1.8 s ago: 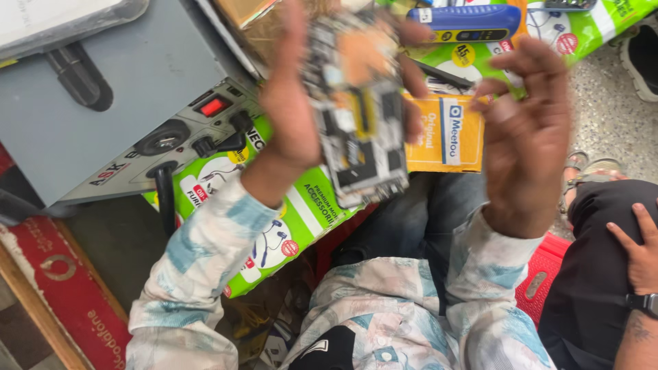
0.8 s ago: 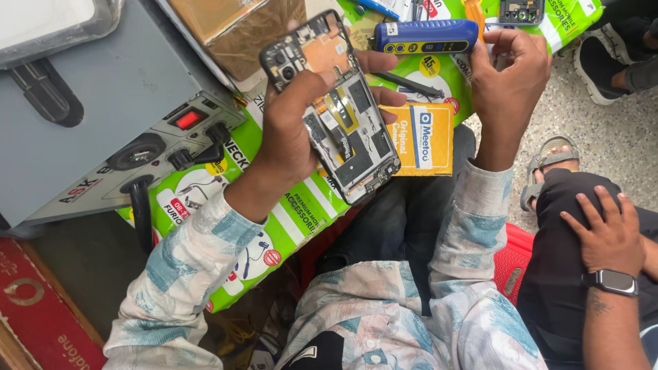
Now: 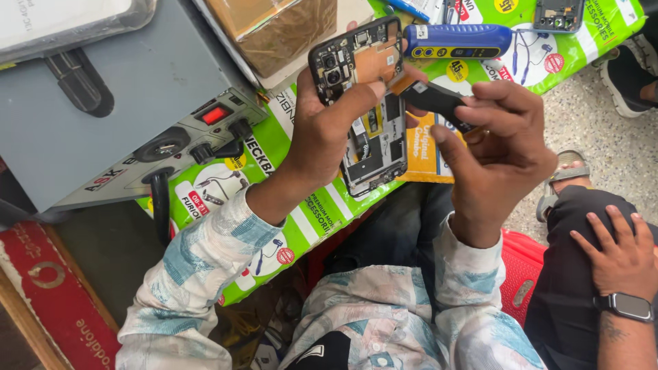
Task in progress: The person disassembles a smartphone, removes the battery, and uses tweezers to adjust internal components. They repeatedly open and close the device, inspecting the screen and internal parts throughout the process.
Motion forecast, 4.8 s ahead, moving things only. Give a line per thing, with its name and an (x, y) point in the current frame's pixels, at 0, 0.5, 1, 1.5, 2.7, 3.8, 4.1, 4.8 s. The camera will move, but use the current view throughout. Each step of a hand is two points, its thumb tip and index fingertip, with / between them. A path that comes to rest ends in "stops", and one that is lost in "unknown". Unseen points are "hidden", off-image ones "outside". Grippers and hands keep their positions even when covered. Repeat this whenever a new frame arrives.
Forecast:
opened smartphone: (362, 105) (356, 100) (384, 124) (374, 116) (375, 119) (386, 118) (385, 123) (413, 150)
black and orange flex cable: (437, 101) (446, 86) (524, 126) (409, 144) (393, 148) (405, 139) (406, 142) (405, 179)
left hand: (376, 86)/(389, 35) (368, 69)/(388, 41) (391, 100)/(409, 60) (371, 101)/(371, 48) (374, 121)/(376, 76) (398, 138)/(390, 78) (392, 139)/(387, 79) (419, 137)/(428, 70)
right hand: (438, 126)/(468, 114) (459, 114)/(484, 100) (522, 142)/(534, 114) (423, 150)/(433, 148) (410, 157)/(429, 159) (416, 162)/(435, 165) (414, 160)/(430, 163) (440, 167)/(435, 107)

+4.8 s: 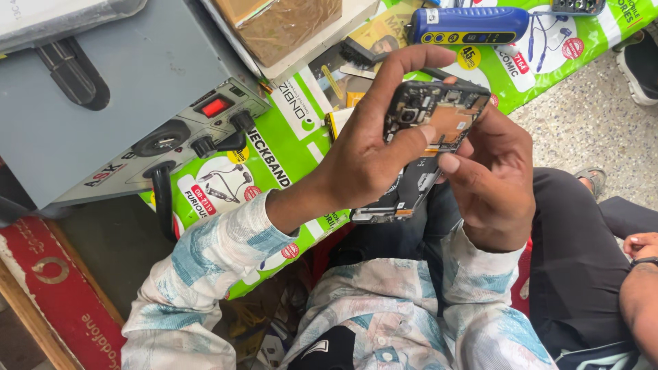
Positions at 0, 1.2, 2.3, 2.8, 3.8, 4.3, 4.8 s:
opened smartphone: (422, 144) (442, 133) (441, 127) (356, 77) (444, 145) (444, 146) (452, 139)
black and orange flex cable: (419, 177) hidden hidden (393, 92) (441, 143) (446, 142) (444, 152)
left hand: (429, 130)/(440, 58) (434, 151)/(449, 69) (429, 138)/(446, 67) (315, 61)/outside (440, 107)/(469, 150) (445, 126)/(467, 155) (435, 112)/(468, 149)
right hand: (450, 162)/(446, 98) (440, 171)/(439, 137) (431, 155)/(430, 113) (419, 161)/(436, 75) (466, 118)/(498, 91) (463, 113)/(494, 101) (477, 139)/(497, 134)

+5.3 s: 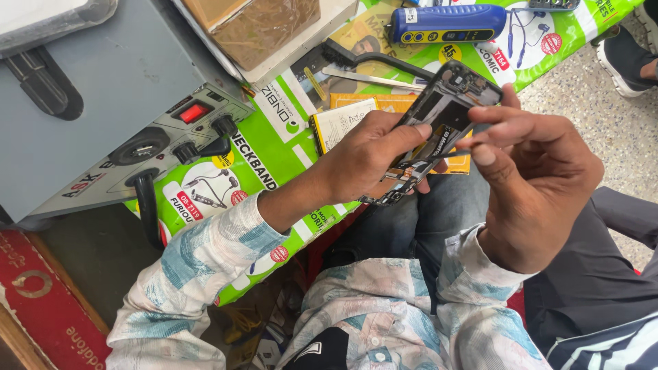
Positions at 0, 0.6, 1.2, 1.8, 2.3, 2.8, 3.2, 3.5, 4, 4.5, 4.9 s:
opened smartphone: (432, 134) (415, 149) (366, 78) (333, 93) (340, 96) (312, 78) (326, 81) (337, 90) (376, 125) (360, 109) (324, 93)
black and orange flex cable: (437, 156) (423, 139) (402, 91) (364, 113) (365, 115) (348, 94) (364, 93) (378, 102) (425, 109) (391, 95) (386, 44)
silver phone battery with yellow edges: (342, 125) (342, 125) hidden hidden (461, 76) (424, 193) (409, 180) (423, 181) (458, 187) (468, 144) (448, 111)
left hand: (424, 127)/(447, 144) (386, 166)/(434, 117) (317, 50)/(343, 6) (286, 38)/(305, 5) (308, 37)/(314, 5) (275, 50)/(257, 12) (291, 48)/(275, 10) (320, 43)/(321, 7) (384, 141)/(391, 30) (387, 105)/(361, 14) (347, 80)/(331, 11)
right hand: (476, 147)/(498, 136) (448, 134)/(487, 62) (411, 135)/(444, 70) (369, 143)/(370, 97) (501, 63)/(480, 48) (405, 138)/(428, 111) (395, 124)/(408, 109) (422, 123)/(431, 124) (471, 112)/(481, 118) (581, 76)/(508, 101) (498, 57)/(462, 76)

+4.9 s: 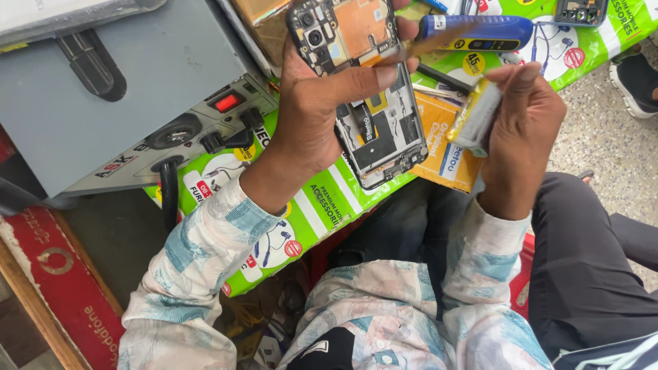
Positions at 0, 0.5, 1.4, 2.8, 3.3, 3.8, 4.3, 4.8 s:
opened smartphone: (360, 87) (366, 89) (394, 105) (394, 101) (416, 117) (441, 130) (438, 135) (428, 134)
black and orange flex cable: (427, 43) (416, 26) (465, 95) (427, 144) (428, 164) (440, 183) (441, 180) (433, 177)
silver phone battery with yellow edges: (475, 115) (533, 116) (398, 160) (406, 142) (408, 153) (418, 163) (418, 166) (408, 171)
left hand: (384, 76)/(375, 8) (390, 69)/(383, 20) (423, 117)/(412, 40) (392, 116)/outside (421, 141)/(438, 27) (418, 161)/(469, 84) (413, 162)/(466, 73) (434, 131)/(456, 64)
right hand: (528, 66)/(489, 83) (559, 83)/(534, 68) (428, 114)/(444, 111) (391, 185)/(445, 72) (484, 140)/(504, 72) (467, 147)/(490, 106) (462, 131)/(480, 102) (458, 127)/(478, 92)

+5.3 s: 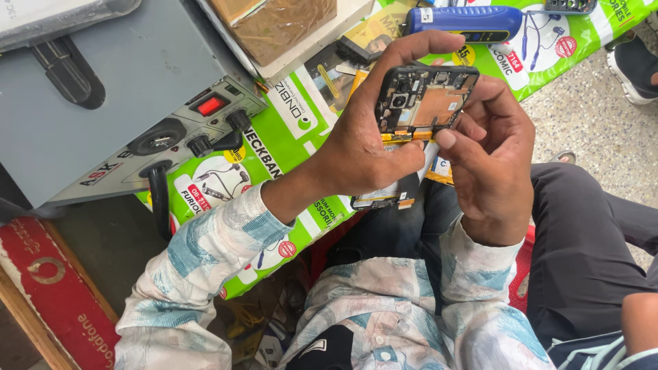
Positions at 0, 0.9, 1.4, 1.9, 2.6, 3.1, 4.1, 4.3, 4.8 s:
opened smartphone: (416, 128) (374, 100) (365, 72) (448, 138) (476, 148) (472, 153) (474, 158) stops
black and orange flex cable: (410, 180) (400, 122) (407, 90) (437, 118) (457, 148) (461, 151) (466, 161) (464, 160) (460, 161)
silver phone battery with yellow edges: (391, 170) (385, 128) (396, 98) (446, 139) (459, 165) hidden hidden hidden hidden
left hand: (420, 143)/(439, 59) (371, 75)/(388, 16) (345, 67)/outside (448, 153)/(462, 116) (459, 172)/(453, 143) (457, 182)/(453, 145) (457, 182)/(453, 143) (457, 183)/(456, 139) (457, 186)/(454, 133)
right hand: (443, 139)/(461, 96) (425, 137)/(443, 57) (409, 137)/(475, 64) (489, 120)/(559, 63) (481, 150)/(490, 120) (488, 159)/(489, 132) (491, 166)/(490, 139) (490, 169)/(490, 142) (486, 163)/(492, 145)

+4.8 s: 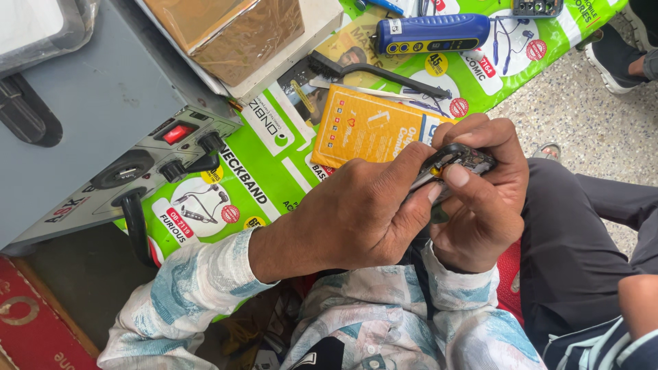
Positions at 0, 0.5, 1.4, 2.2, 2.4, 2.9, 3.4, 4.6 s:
opened smartphone: (447, 172) (402, 173) (435, 134) (436, 140) (439, 115) (414, 90) (374, 140) (355, 143)
black and orange flex cable: (434, 173) (405, 137) (461, 116) (456, 115) (445, 94) hidden hidden hidden
silver phone battery with yellow edges: hidden (410, 168) (465, 130) (464, 135) (461, 114) hidden hidden hidden
left hand: (432, 198)/(425, 146) (411, 164)/(415, 127) (400, 234)/(405, 128) (424, 216)/(401, 151) (416, 169)/(382, 118) (386, 99)/(360, 80) (384, 112)/(357, 105) (376, 116)/(353, 103)
right hand: (459, 174)/(465, 155) (437, 133)/(437, 112) (524, 96)/(500, 83) (542, 96)/(500, 83) (588, 139)/(497, 64) (453, 141)/(491, 83) (440, 116)/(402, 115) (385, 135)/(377, 127)

